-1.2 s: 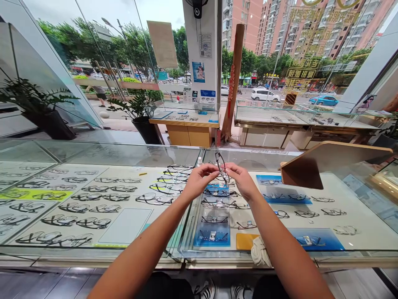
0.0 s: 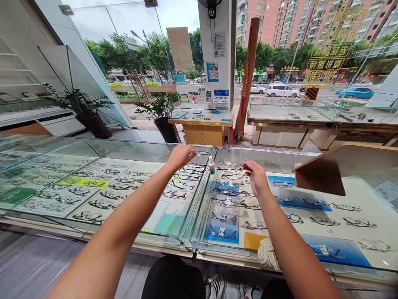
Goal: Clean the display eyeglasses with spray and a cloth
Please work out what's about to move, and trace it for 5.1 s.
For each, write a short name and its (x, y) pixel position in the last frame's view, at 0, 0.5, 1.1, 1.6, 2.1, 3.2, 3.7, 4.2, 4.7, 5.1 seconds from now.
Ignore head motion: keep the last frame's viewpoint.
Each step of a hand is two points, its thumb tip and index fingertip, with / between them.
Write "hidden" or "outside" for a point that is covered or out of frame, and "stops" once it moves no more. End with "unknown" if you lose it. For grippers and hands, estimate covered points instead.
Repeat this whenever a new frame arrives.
black thin-framed eyeglasses: (200, 153) (198, 160) (176, 182) stops
black half-rim eyeglasses: hidden hidden hidden hidden hidden (183, 173) (200, 258) (255, 213) hidden hidden
left hand: (197, 156)/(196, 158) (205, 153)/(203, 148) (252, 254)/(253, 243) (273, 248)/(267, 243) (218, 203)/(219, 203) (190, 170)/(192, 164) (187, 298)/(192, 267) (162, 218)/(163, 178) unknown
right hand: (247, 163)/(244, 165) (245, 164)/(243, 166) (251, 165)/(251, 172) (256, 195)/(257, 200) (283, 220)/(280, 216) (253, 212)/(247, 204) (240, 238)/(239, 217) unknown

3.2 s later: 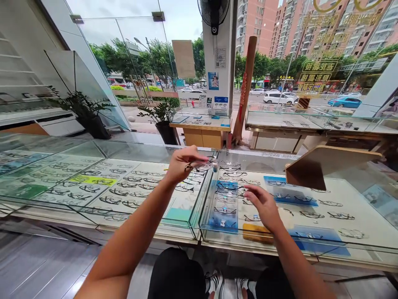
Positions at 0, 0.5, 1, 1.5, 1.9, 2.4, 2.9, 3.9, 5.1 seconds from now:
black half-rim eyeglasses: (200, 165) (221, 207) (251, 167) (256, 161) (254, 126) (258, 37) (272, 54) (258, 75) (224, 181)
left hand: (206, 163)/(206, 159) (219, 215)/(218, 207) (213, 171)/(209, 156) (197, 160)/(198, 148) (187, 116)/(191, 105) (183, 42)/(180, 22) (198, 57)/(201, 39) (191, 59)/(199, 55) (196, 179)/(201, 173)
right hand: (251, 195)/(246, 191) (243, 198)/(241, 191) (307, 169)/(303, 165) (344, 160)/(324, 152) (338, 130)/(332, 126) (375, 21)/(355, 23) (368, 53)/(351, 55) (344, 73)/(323, 65) (249, 181)/(245, 174)

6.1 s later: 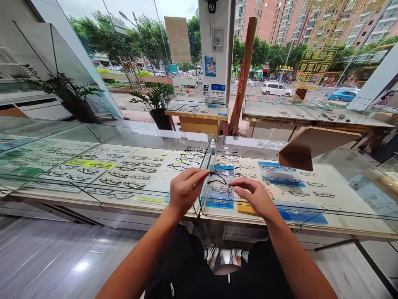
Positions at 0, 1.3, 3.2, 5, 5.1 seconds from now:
black half-rim eyeglasses: (219, 181) (215, 193) (195, 136) (197, 145) (197, 145)
white display case drawer: (149, 212) (149, 212) (149, 212) (147, 223) (145, 226)
left hand: (205, 175)/(212, 172) (194, 186)/(196, 184) (198, 134)/(197, 133) (162, 230)/(164, 237) (160, 235)/(162, 239)
right hand: (234, 187)/(231, 185) (215, 197)/(216, 198) (252, 190)/(254, 188) (232, 170)/(232, 170) (229, 172)/(230, 172)

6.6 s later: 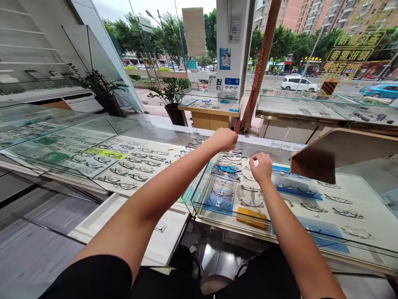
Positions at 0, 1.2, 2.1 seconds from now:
dark slim eyeglasses: (235, 148) (236, 138) (161, 229)
left hand: (233, 148)/(233, 146) (234, 140)/(234, 138) (156, 229)/(158, 231)

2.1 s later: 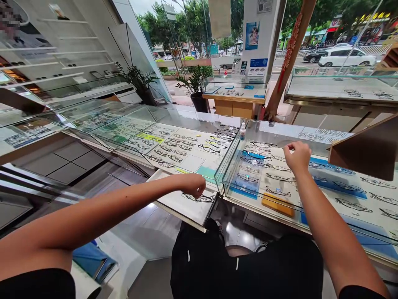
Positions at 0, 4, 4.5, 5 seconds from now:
right hand: (287, 147)/(286, 150) (279, 145)/(279, 148) (281, 145)/(281, 148) (284, 143)/(283, 147)

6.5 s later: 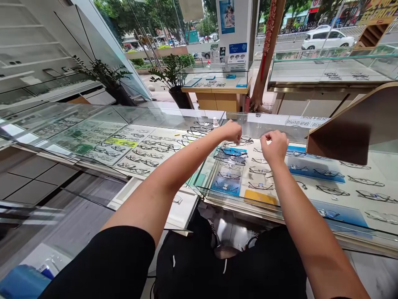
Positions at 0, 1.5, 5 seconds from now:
dark wire-framed eyeglasses: (240, 141) (167, 207) hidden
left hand: (240, 145)/(237, 142) (167, 207)/(167, 206) unknown

